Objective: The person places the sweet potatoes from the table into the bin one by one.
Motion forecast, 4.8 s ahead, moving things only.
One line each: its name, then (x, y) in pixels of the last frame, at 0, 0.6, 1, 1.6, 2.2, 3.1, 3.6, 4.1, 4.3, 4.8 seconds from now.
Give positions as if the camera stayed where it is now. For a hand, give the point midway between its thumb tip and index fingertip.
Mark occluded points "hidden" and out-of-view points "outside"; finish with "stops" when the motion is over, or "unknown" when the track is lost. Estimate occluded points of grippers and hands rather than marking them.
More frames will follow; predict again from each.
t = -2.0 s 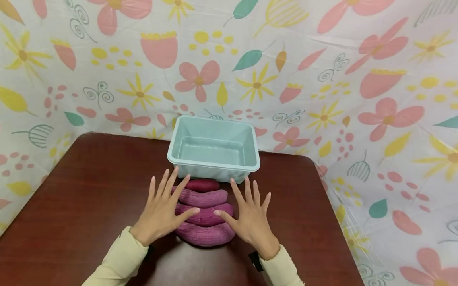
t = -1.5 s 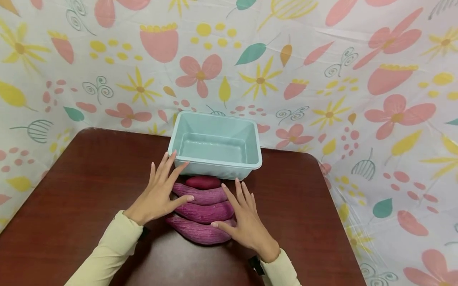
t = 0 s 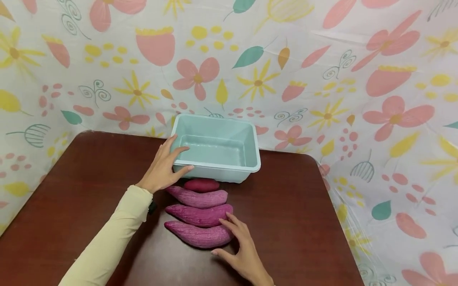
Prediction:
light purple curved sweet potato: (200, 237) (200, 237) (200, 240) (202, 242) (203, 244) (204, 229) (214, 211) (215, 202) (214, 201) (219, 197)
right hand: (224, 236) (223, 239) (223, 240) (222, 242) (222, 243) (228, 230) (237, 215) (239, 205) (240, 202) (244, 199)

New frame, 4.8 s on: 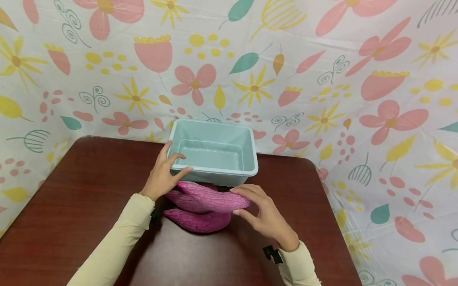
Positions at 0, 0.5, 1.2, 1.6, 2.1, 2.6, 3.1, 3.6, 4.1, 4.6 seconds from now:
light purple curved sweet potato: (213, 199) (216, 187) (214, 171) (215, 161) (209, 155) stops
right hand: (240, 202) (241, 190) (238, 175) (236, 166) (229, 157) (228, 158) (229, 169) (226, 185) (217, 204) (213, 214)

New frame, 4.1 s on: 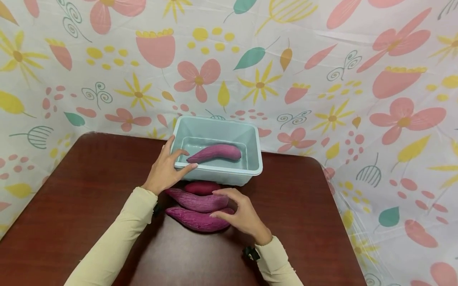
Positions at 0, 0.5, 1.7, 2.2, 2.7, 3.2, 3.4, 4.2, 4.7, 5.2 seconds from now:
dark magenta long sweet potato: (200, 221) (200, 221) (197, 223) (198, 223) (198, 224) (196, 223) (196, 222) (197, 217) (199, 215) (202, 211)
right hand: (220, 204) (216, 214) (212, 227) (212, 226) (212, 226) (210, 225) (210, 225) (211, 220) (214, 218) (218, 217)

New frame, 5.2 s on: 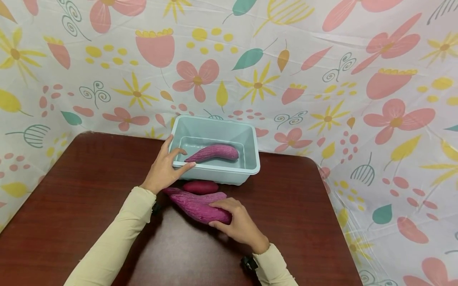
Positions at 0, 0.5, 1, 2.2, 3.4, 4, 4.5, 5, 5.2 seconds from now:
dark magenta long sweet potato: (200, 210) (206, 208) (207, 207) (208, 202) (211, 176) (215, 157) (211, 149) (209, 157) (217, 162)
right hand: (216, 215) (222, 213) (223, 212) (224, 207) (225, 181) (231, 161) (225, 152) stops

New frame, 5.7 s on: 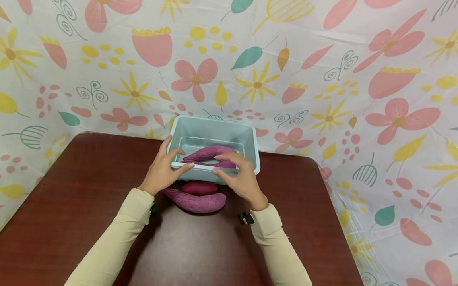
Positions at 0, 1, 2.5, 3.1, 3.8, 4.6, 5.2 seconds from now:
pale purple curved sweet potato: (195, 203) (195, 203) (192, 203) (193, 204) (199, 204) (205, 203) (212, 203)
right hand: (221, 165) (215, 192) (209, 207) (209, 208) (215, 207) (221, 206) (229, 204)

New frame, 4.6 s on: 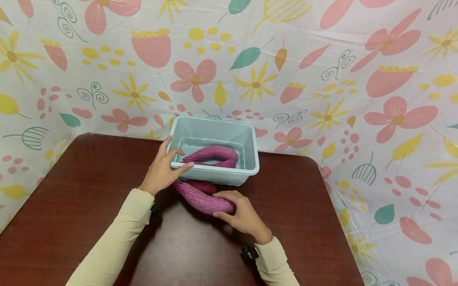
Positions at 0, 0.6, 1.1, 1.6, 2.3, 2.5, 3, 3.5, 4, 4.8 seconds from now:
pale purple curved sweet potato: (203, 201) (210, 199) (216, 197) (221, 195) (215, 183) (214, 179) (211, 160) (204, 148) (202, 144) (202, 159)
right hand: (221, 205) (229, 203) (234, 203) (240, 202) (235, 189) (234, 184) (229, 168) (219, 153) (214, 145) (211, 158)

